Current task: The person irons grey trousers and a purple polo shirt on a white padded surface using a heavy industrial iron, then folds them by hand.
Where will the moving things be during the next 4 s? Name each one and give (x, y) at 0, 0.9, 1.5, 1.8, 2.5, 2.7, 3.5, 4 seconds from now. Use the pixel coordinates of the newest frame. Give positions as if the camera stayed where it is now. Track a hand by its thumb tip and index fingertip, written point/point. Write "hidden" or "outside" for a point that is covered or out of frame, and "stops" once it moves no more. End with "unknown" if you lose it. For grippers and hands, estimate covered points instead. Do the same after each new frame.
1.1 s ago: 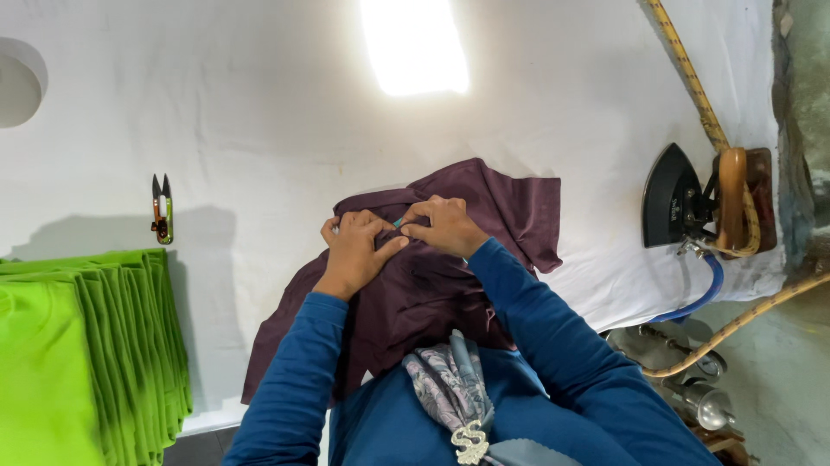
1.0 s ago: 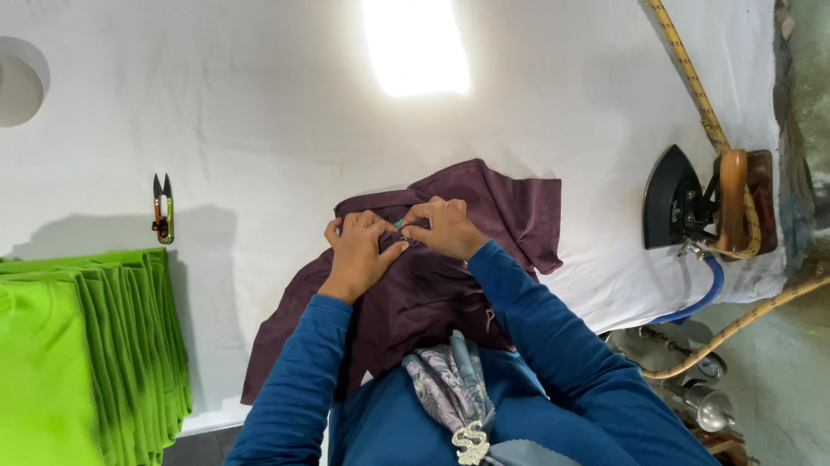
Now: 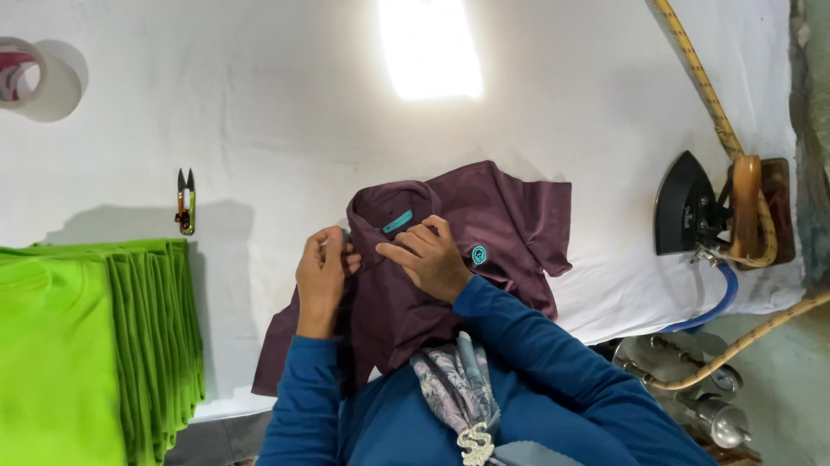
purple polo shirt: (412, 295) (415, 292) (428, 276) (437, 274) (434, 268) stops
left hand: (341, 241)/(343, 241) (358, 234)/(366, 239) (366, 230)/(366, 225) (362, 228)/(370, 230) (373, 224)/(361, 203) (393, 199)/(388, 189) (419, 186)/(404, 196) (422, 187)/(401, 178)
right hand: (394, 257)/(384, 254) (400, 258)/(396, 250) (531, 322)/(539, 327) (533, 308)/(540, 311) (442, 219)/(438, 201) (443, 216)/(445, 196) (425, 221)/(428, 206) (420, 233)/(428, 207)

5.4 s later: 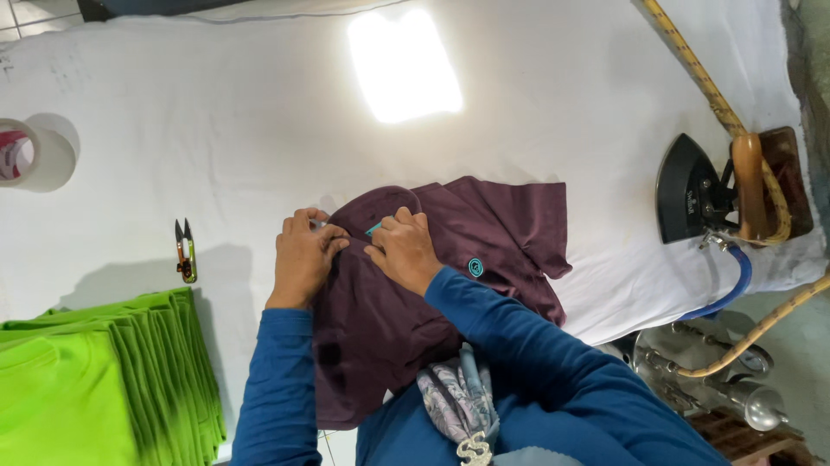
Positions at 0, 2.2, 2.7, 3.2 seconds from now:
purple polo shirt: (418, 298) hidden hidden (700, 202)

